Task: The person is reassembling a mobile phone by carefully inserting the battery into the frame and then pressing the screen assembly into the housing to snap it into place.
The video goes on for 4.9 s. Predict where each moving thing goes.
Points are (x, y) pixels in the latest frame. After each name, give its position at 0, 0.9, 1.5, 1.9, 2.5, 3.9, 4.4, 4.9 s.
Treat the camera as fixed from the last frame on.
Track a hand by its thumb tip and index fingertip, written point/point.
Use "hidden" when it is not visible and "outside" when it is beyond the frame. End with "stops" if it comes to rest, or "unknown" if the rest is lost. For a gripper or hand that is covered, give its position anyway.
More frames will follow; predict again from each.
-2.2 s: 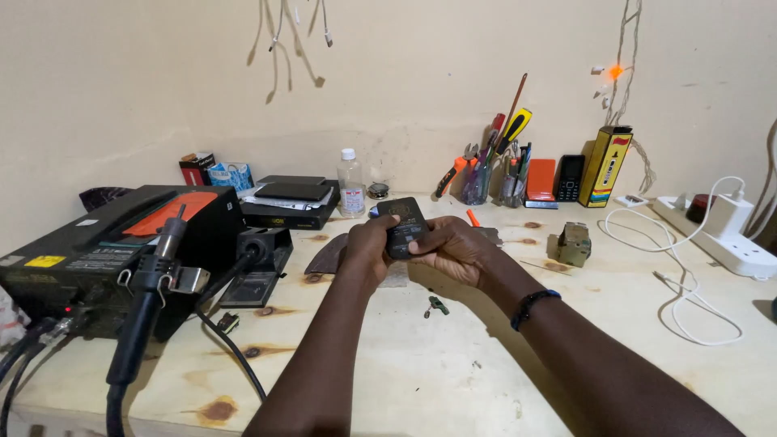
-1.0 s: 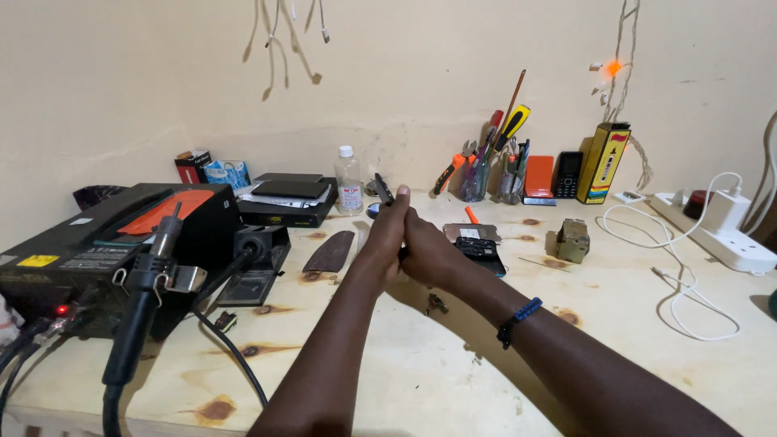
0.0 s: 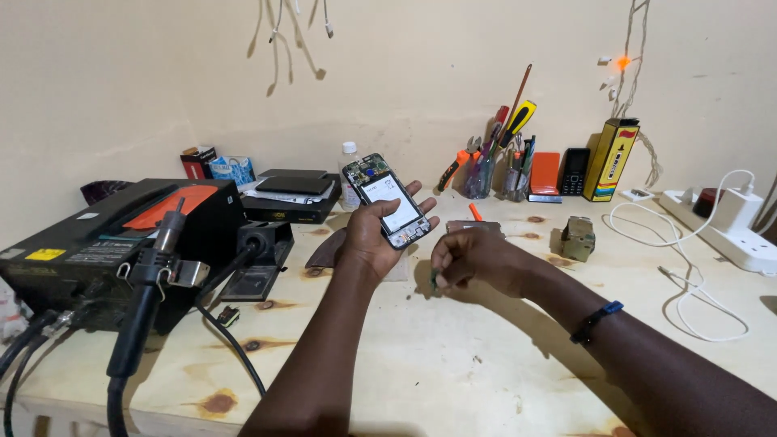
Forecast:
small green circuit board: (433, 279) (432, 236) (428, 236) stops
left hand: (403, 209)/(399, 179) (421, 208)/(410, 180) (417, 208)/(406, 177) (414, 208)/(406, 179) (415, 208)/(407, 179) (414, 214)/(403, 190) (409, 222)/(415, 188) (411, 234)/(420, 187)
right hand: (437, 284)/(436, 269) (440, 237)/(445, 234) (441, 234)/(435, 224) (440, 238)/(432, 231) (438, 238)/(427, 231) (434, 245)/(424, 241) stops

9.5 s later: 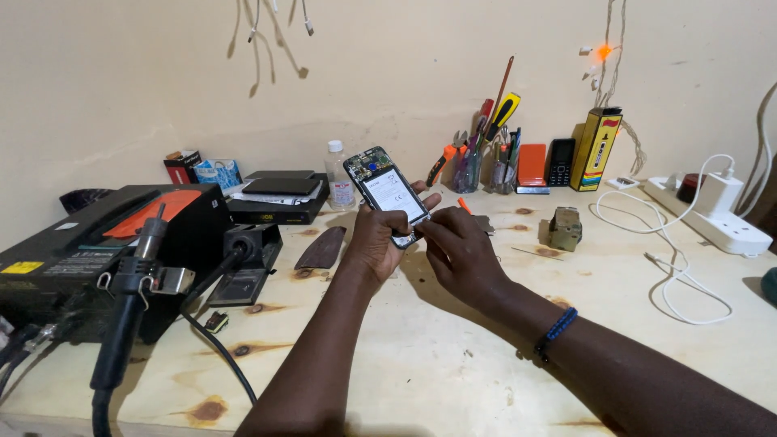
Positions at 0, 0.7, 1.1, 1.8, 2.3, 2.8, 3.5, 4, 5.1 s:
left hand: (412, 232)/(415, 183) (414, 230)/(415, 193) (410, 229)/(408, 194) (408, 230)/(403, 194) (403, 227)/(394, 194) (395, 225)/(389, 193) (397, 228)/(390, 193) (402, 229)/(388, 190) (414, 229)/(404, 189)
right hand: (428, 237)/(419, 229) (421, 237)/(426, 235) (430, 227)/(427, 232) (421, 240)/(420, 232) (428, 257)/(411, 232) (429, 258)/(408, 228) (418, 262)/(403, 236) (415, 268)/(403, 240) (422, 237)/(422, 236)

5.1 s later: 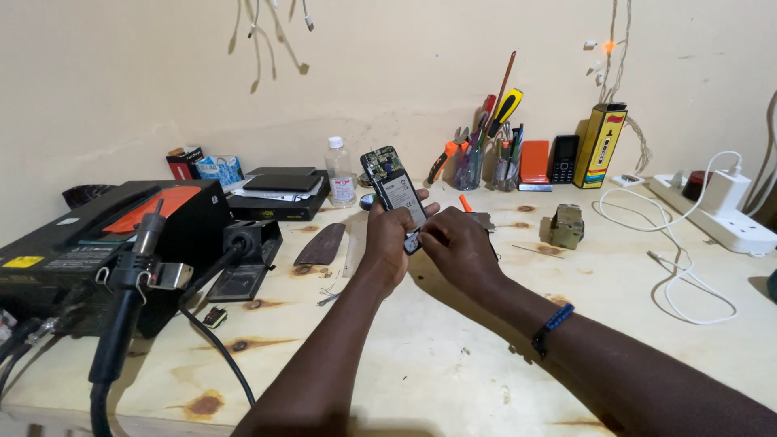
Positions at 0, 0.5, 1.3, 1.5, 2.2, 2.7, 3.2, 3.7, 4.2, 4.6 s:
opened smartphone with white battery: (396, 195) (396, 196) (386, 194) (387, 195) (388, 197) (391, 198) (391, 198) (383, 191) stops
right hand: (423, 234)/(423, 234) (426, 236)/(421, 232) (421, 250)/(410, 239) (423, 241)/(414, 234) (426, 231)/(412, 229) (427, 235)/(412, 232) (429, 237)/(412, 235) (440, 237)/(414, 224) (430, 231)/(416, 223) (426, 244)/(411, 232)

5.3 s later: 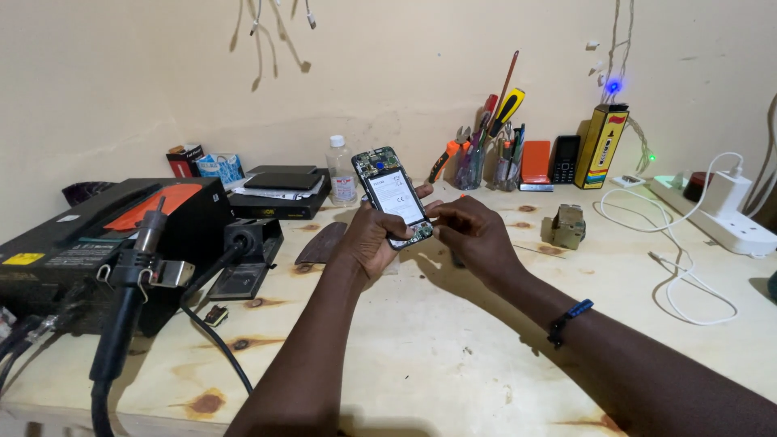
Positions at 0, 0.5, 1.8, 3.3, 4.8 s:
opened smartphone with white battery: (392, 197) (394, 199) (387, 210) (419, 216) (428, 221)
small green circuit board: (419, 233) (419, 237) (411, 239) (418, 252) hidden
left hand: (412, 239)/(416, 178) (413, 240)/(419, 184) (390, 192)/(400, 198) (428, 243)/(437, 210) (407, 207)/(412, 199)
right hand: (437, 232)/(428, 214) (432, 234)/(423, 225) (429, 243)/(419, 232) (425, 245)/(430, 193) (421, 243)/(414, 211)

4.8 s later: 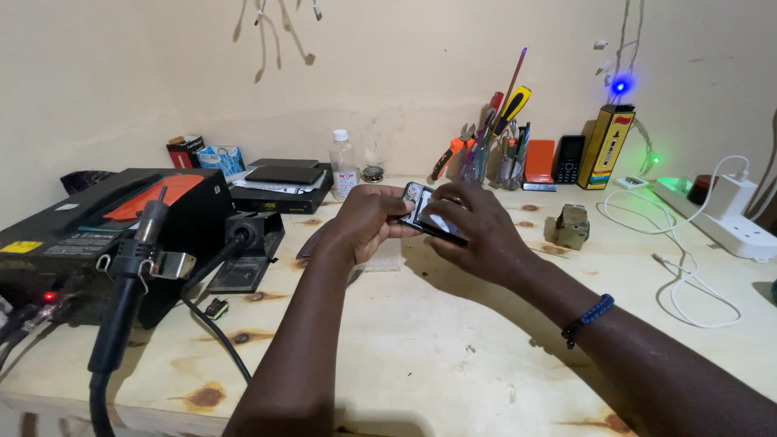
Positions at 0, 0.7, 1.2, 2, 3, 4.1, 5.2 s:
right hand: (427, 240)/(420, 207) (430, 243)/(414, 215) (430, 244)/(414, 215) (429, 247)/(413, 218) (432, 245)/(418, 219) stops

